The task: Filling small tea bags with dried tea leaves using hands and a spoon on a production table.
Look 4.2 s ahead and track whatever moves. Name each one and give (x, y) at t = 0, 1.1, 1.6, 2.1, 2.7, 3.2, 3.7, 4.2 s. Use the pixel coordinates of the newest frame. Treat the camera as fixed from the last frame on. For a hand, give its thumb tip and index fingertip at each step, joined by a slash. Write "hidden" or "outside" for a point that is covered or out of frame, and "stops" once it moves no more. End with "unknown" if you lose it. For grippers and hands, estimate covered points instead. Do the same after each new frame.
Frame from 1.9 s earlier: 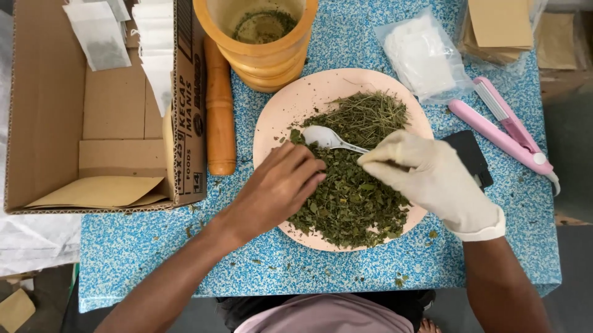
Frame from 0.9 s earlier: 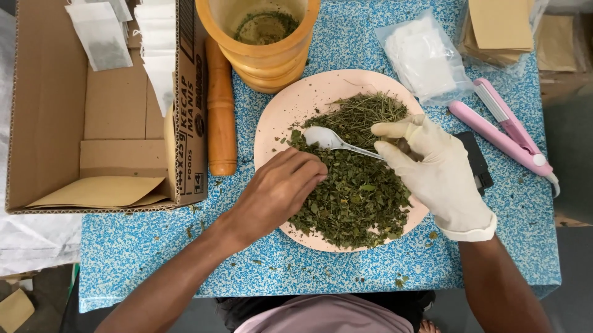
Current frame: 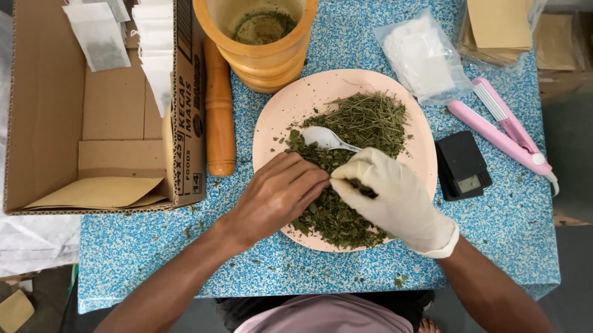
left hand: (327, 187)/(328, 178) (297, 163)/(292, 160) (298, 186)/(305, 184) (320, 184)/(321, 181) (308, 186)/(305, 184) (298, 162)/(303, 154) (302, 172)/(311, 168) (303, 163)/(313, 152)
right hand: (334, 183)/(336, 178) (375, 145)/(367, 134) (337, 205)/(326, 188) (329, 186)/(329, 172) (339, 180)/(335, 177) (387, 129)/(400, 121) (340, 180)/(339, 162) (346, 178)/(337, 168)

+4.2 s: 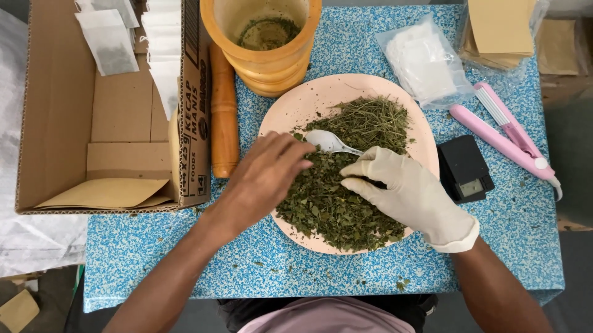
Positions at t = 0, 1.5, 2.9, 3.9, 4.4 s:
left hand: (306, 166)/(316, 155) (306, 171)/(310, 172) (322, 183)/(326, 185) (310, 166)/(306, 162) (332, 211)/(341, 200)
right hand: (349, 181)/(340, 171) (361, 176)/(353, 170) (335, 187)/(333, 171) (408, 123)/(417, 138) (357, 219)/(350, 183)

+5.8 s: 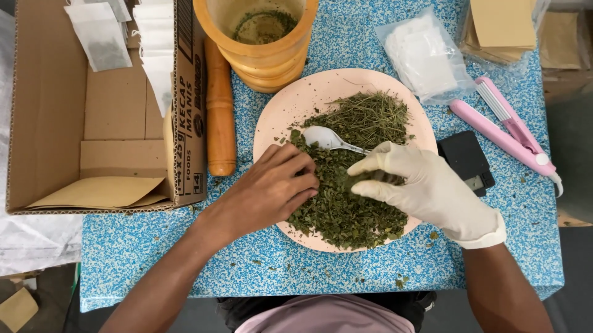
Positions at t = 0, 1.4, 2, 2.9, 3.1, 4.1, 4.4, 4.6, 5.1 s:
left hand: (315, 197)/(314, 189) (322, 187)/(319, 173) (324, 207)/(328, 198) (330, 198)/(326, 191) (330, 201)/(325, 194) (335, 204)/(329, 192) (328, 203)/(328, 181) (330, 197)/(324, 191) (326, 187)/(329, 180)
right hand: (357, 193)/(347, 175) (345, 203)/(333, 179) (353, 197)/(340, 183) (337, 200)/(332, 191) (337, 202)/(332, 198) (338, 200)/(338, 195) (343, 196)/(340, 192) (343, 195)/(339, 189) (348, 182)/(340, 180)

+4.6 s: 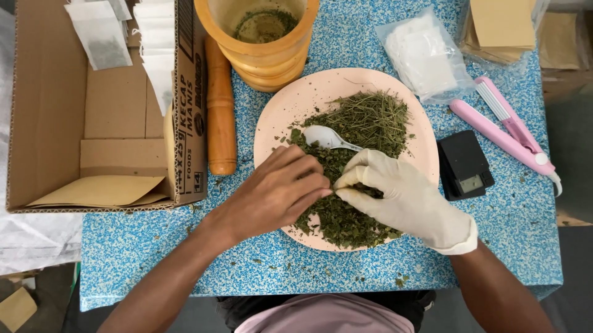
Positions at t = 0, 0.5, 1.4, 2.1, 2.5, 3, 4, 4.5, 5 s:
pile of dried green tea leaves: (339, 205) (340, 203) (339, 202) (338, 200) (341, 200) (338, 200) (350, 197) (341, 199) (339, 199)
left hand: (330, 196)/(324, 190) (326, 186)/(329, 179) (308, 208)/(311, 207) (308, 201)/(310, 206) (313, 209)/(311, 210) (319, 191)/(323, 193) (310, 172)/(306, 167) (324, 185)/(324, 178) (311, 161)/(306, 153)
right hand: (343, 195)/(339, 189) (348, 181)/(340, 179) (349, 188)/(341, 179) (346, 192)/(337, 185) (346, 191)/(337, 183) (337, 201)/(332, 195) (407, 131)/(403, 119) (350, 197)/(337, 178) (340, 183)/(329, 156)

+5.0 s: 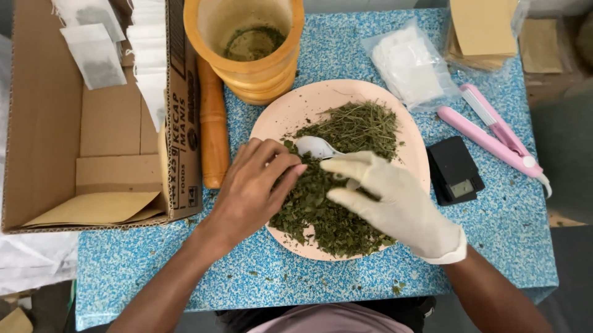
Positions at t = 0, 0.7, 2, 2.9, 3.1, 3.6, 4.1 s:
pile of dried green tea leaves: (332, 209) (338, 205) (341, 206) (344, 207) (344, 208) (340, 206) (337, 208)
left hand: (303, 173)/(297, 165) (302, 185)/(311, 180) (307, 191)/(319, 187) (315, 215)/(329, 205) (328, 218)/(332, 202) (301, 220)/(319, 215) (316, 212)/(323, 207)
right hand: (331, 193)/(321, 167) (360, 197)/(347, 185) (363, 188)/(350, 173) (363, 209)/(351, 198) (363, 198)/(350, 187) (362, 198)/(347, 185) (346, 217)/(335, 192)

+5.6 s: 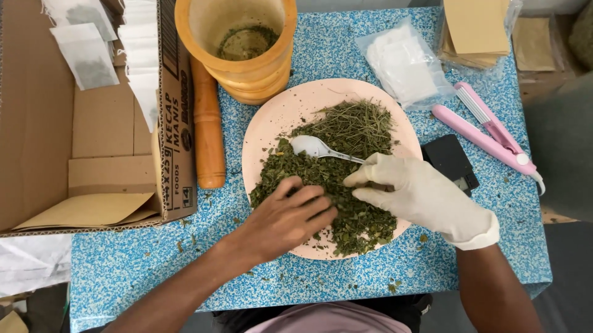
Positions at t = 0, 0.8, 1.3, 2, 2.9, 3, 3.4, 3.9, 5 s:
left hand: (315, 223)/(336, 212) (309, 200)/(301, 203) (304, 193)/(317, 183) (302, 195)/(320, 181) (318, 197)/(318, 181) (324, 215)/(330, 186) (308, 207)/(317, 198) (309, 198)/(308, 195) (315, 210)/(319, 196)
right hand: (356, 195)/(345, 186) (357, 206)/(347, 201) (352, 202)/(343, 194) (360, 218)/(346, 189) (354, 183)/(341, 165) (362, 178)/(348, 169) (370, 209)/(359, 197) (327, 211)/(330, 196) (335, 217)/(332, 212)

